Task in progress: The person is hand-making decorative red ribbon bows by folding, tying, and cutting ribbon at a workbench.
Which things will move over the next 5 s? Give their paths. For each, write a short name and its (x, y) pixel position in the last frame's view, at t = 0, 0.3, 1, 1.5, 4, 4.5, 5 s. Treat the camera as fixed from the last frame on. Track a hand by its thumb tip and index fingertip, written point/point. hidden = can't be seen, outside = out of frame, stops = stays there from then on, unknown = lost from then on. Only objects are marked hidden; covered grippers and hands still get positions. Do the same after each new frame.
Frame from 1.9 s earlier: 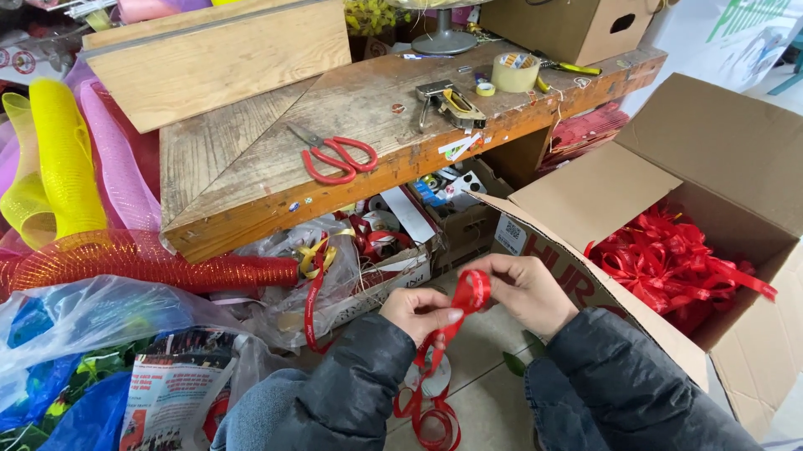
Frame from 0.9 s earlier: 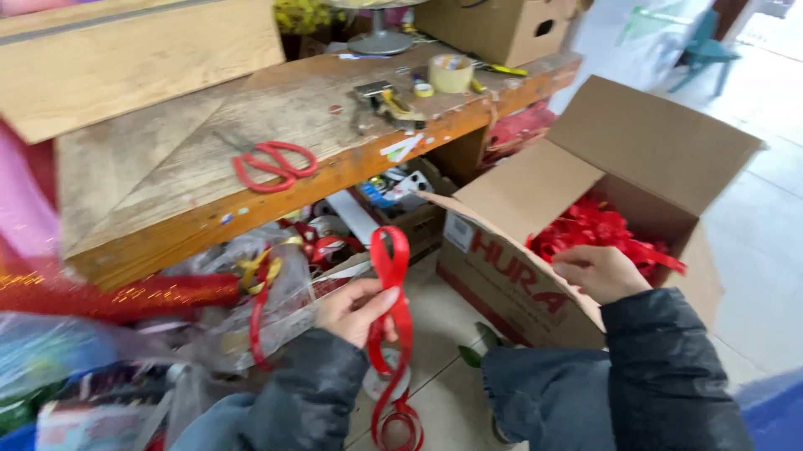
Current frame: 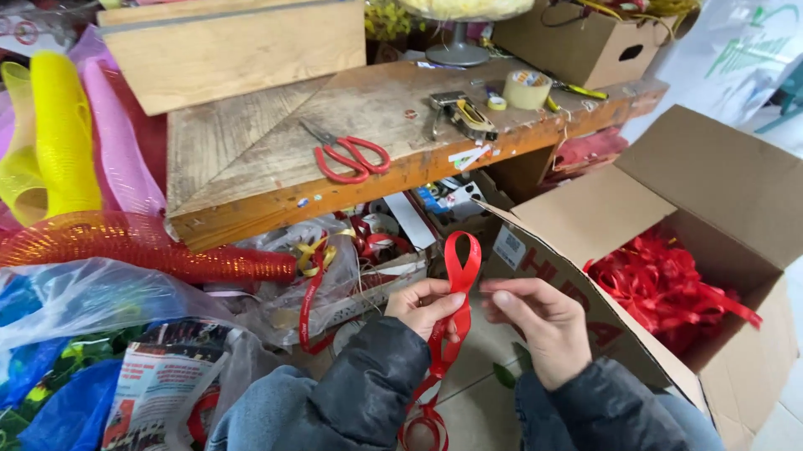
red printed ribbon bow: (459, 288) (480, 302) (464, 293) (464, 296) (503, 297) (572, 251) (495, 309)
left hand: (462, 299)/(462, 291) (482, 313)/(481, 309) (465, 301)/(465, 292) (464, 300)/(463, 289) unknown
right hand: (497, 297)/(491, 289) (489, 301)/(484, 293) (499, 301)/(497, 293) (489, 306)/(489, 301) (487, 319)/(476, 301) (574, 246)/(567, 245) (483, 334)/(487, 347)

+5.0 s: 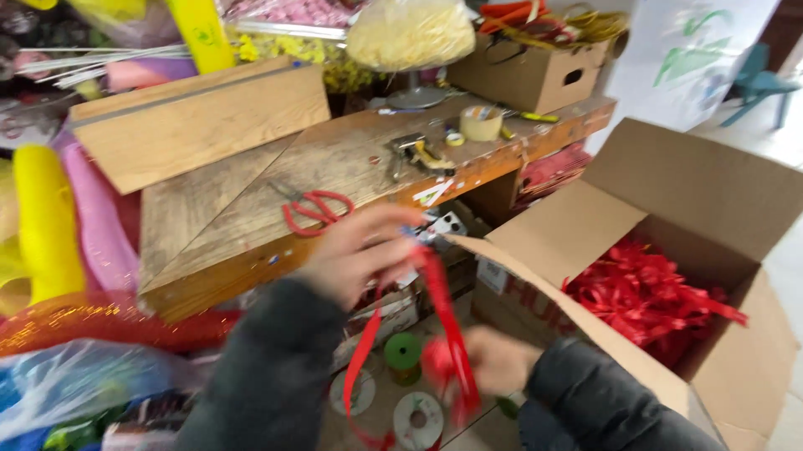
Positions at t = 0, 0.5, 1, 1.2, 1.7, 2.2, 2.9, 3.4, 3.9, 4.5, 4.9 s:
red printed ribbon bow: (445, 351) (428, 388) (433, 329) (460, 326) (460, 330) (457, 331) (457, 333) (453, 338) (470, 333) stops
left hand: (412, 248)/(423, 227) (443, 351)/(455, 379) (414, 310)/(432, 311) (407, 314)/(414, 303) (428, 329)/(409, 308) (441, 337)/(432, 304) (448, 341)/(440, 307) (444, 352)/(444, 314) (433, 351)/(439, 306) (439, 335)/(437, 324) (437, 341)/(430, 327)
right hand: (439, 377)/(449, 388) (457, 413)/(448, 405) (458, 355)/(452, 351) (457, 335)/(465, 333) (453, 323)/(452, 317) (457, 325)/(453, 317) (454, 328)/(453, 323) (433, 343)/(435, 327) (458, 337)/(459, 333) (459, 348)/(464, 339) (459, 344)/(458, 323)

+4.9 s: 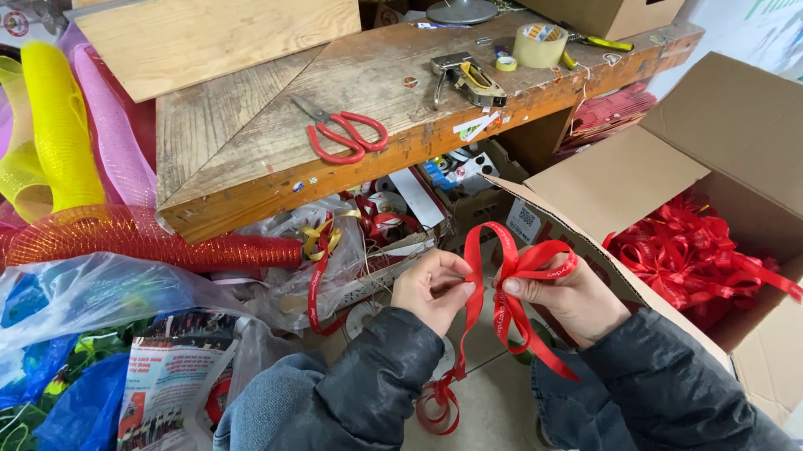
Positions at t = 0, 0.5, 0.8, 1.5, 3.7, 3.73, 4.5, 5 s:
red printed ribbon bow: (508, 282) (506, 282) (507, 278) (494, 280) hidden hidden (487, 289) (512, 283)
left hand: (471, 286)/(466, 270) (471, 291)/(478, 263) (472, 290)/(474, 255) (481, 300)/(478, 260) unknown
right hand: (497, 291)/(496, 268) (495, 293)/(496, 275) (487, 285)/(494, 278) (476, 287)/(475, 270) unknown

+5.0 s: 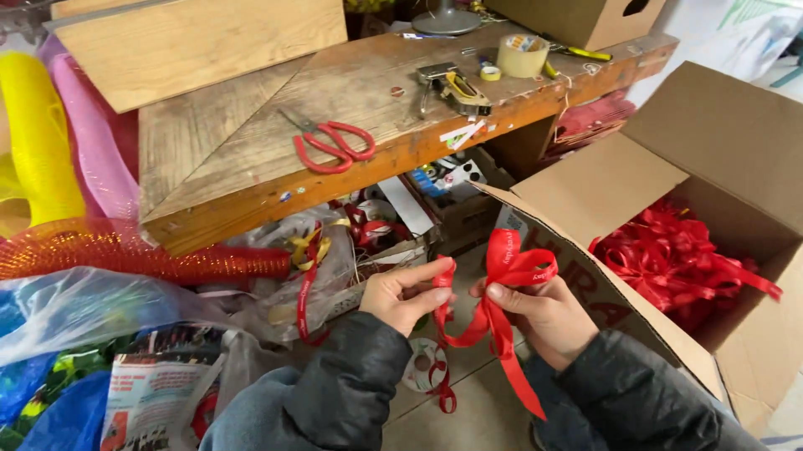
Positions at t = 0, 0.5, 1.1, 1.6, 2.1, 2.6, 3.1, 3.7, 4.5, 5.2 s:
red printed ribbon bow: (499, 288) (499, 286) (499, 288) (491, 288) (485, 291) (512, 283) (521, 293) (552, 269) (508, 284) (503, 288)
left hand: (449, 295)/(451, 263) (462, 303)/(461, 266) (470, 305)/(468, 265) (472, 305)/(467, 263) (467, 308)/(470, 267) (470, 309)/(462, 257) (468, 303)/(468, 289) (462, 297)/(463, 288) (466, 303)/(465, 275) (469, 304)/(465, 272)
right hand: (491, 287)/(483, 286) (495, 286)/(486, 282) (495, 287)/(479, 280) (484, 289)/(473, 288) (480, 293)/(474, 290) (492, 298)/(487, 282) (503, 296)/(492, 280) (539, 275)/(534, 267) (497, 292)/(496, 269) (483, 289)/(483, 274)

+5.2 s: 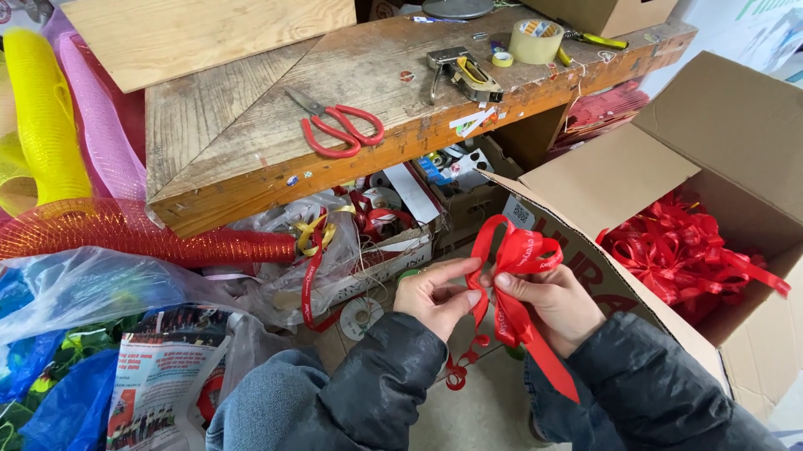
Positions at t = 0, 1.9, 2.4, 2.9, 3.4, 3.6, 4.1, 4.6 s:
red printed ribbon bow: (511, 278) (441, 281) (491, 352) (464, 393) (456, 398) (458, 424) (473, 306) (505, 289)
left hand: (476, 293)/(472, 262) (442, 228)/(448, 233) (490, 290)/(480, 333) (469, 317)/(491, 312) (502, 318)/(488, 363) (525, 372)/(518, 383) (443, 261)/(415, 245) (465, 296)/(456, 257)
right hand: (491, 279)/(492, 264) (464, 307)/(463, 309) (485, 373)/(467, 360) (463, 403)/(437, 408) (449, 424)/(429, 406) (438, 418)/(420, 400) (459, 321)/(456, 303) (488, 287)/(485, 274)

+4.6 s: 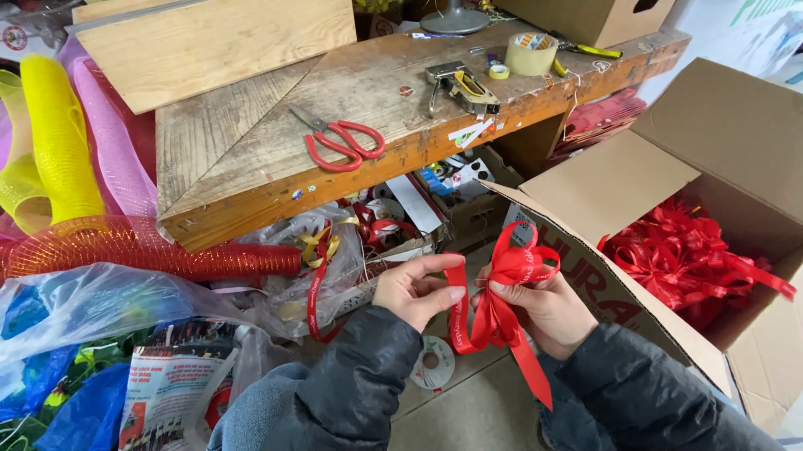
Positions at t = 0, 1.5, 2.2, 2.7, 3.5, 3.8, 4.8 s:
left hand: (464, 294)/(455, 257) (472, 299)/(476, 260) (466, 284)/(458, 257) (473, 287)/(472, 261) (469, 289)/(466, 274) (466, 301)/(470, 259) (467, 298)/(461, 255)
right hand: (486, 284)/(483, 272) (470, 290)/(471, 276) (491, 312)/(493, 300) (500, 314)/(497, 300) (502, 295)/(497, 270) (505, 293)/(500, 267) (488, 286)/(490, 266)

